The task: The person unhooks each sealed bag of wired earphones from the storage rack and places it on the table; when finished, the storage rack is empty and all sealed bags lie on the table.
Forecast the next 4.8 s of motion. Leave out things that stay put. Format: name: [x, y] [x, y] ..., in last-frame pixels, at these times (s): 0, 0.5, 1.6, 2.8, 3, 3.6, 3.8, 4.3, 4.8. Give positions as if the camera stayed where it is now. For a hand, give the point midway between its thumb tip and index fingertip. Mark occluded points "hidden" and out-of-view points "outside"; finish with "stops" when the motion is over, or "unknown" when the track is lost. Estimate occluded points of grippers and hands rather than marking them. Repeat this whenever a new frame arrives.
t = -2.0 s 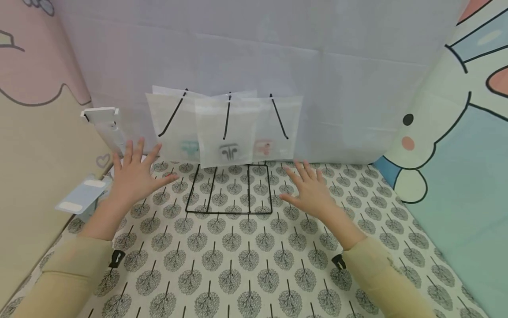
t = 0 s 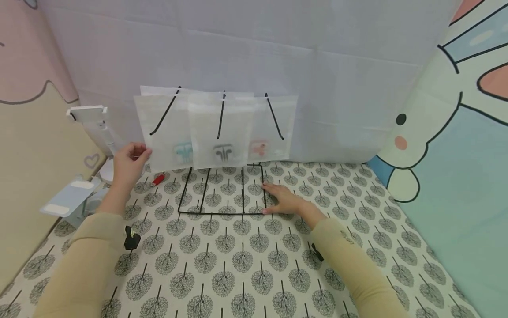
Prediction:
sealed bag of teal earphones: [167, 133] [165, 139] [153, 152] [124, 198] [120, 210] [115, 248] [103, 261] [100, 273] [97, 276]
left hand: [148, 149] [139, 151] [133, 166] [92, 206] [94, 214] [93, 242] [86, 250] [79, 261] [79, 268]

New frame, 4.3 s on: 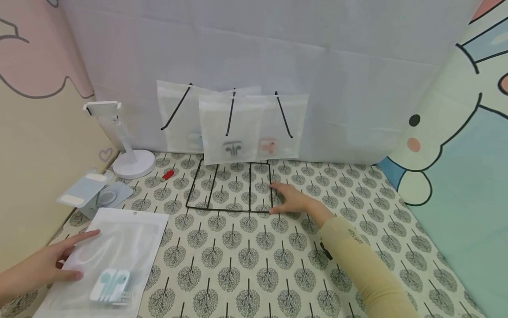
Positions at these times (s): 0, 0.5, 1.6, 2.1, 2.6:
left hand: [92, 251] [91, 257] [119, 205] [152, 149] [164, 118]

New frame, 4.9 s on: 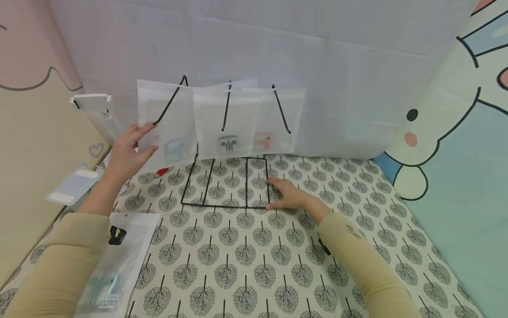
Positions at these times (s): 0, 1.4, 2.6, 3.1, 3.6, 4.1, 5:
sealed bag of light blue earphones: [167, 125] [147, 138] [133, 170] [125, 186] [152, 215] [171, 236] [174, 254]
left hand: [154, 136] [130, 140] [104, 163] [91, 175] [124, 200] [151, 215] [156, 238]

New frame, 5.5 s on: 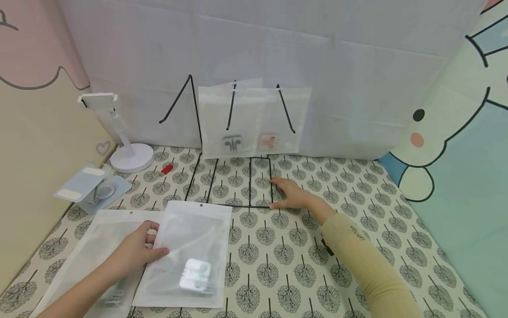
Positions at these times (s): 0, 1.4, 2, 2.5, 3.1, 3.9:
left hand: [164, 240] [177, 213] [189, 185] stops

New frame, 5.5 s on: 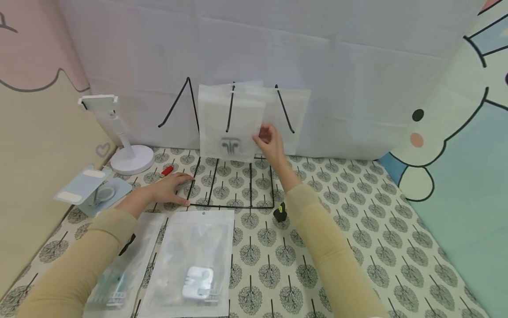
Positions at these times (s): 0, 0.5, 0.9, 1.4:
sealed bag of black earphones: [231, 125] [237, 125] [241, 127] [250, 130]
right hand: [254, 133] [261, 133] [267, 131] [276, 127]

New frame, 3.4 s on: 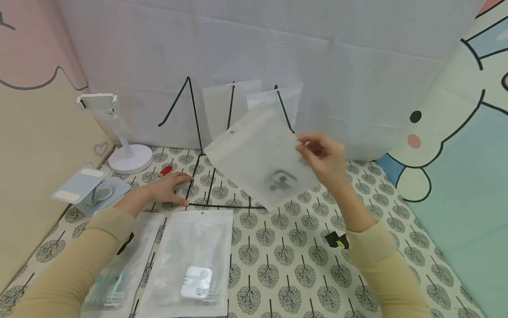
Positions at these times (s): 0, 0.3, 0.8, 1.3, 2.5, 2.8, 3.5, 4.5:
sealed bag of black earphones: [264, 159] [273, 166] [281, 185] [288, 202] [275, 252] [276, 258] stops
right hand: [297, 144] [307, 151] [309, 173] [307, 206] [291, 242] [292, 250] [290, 259] [251, 178]

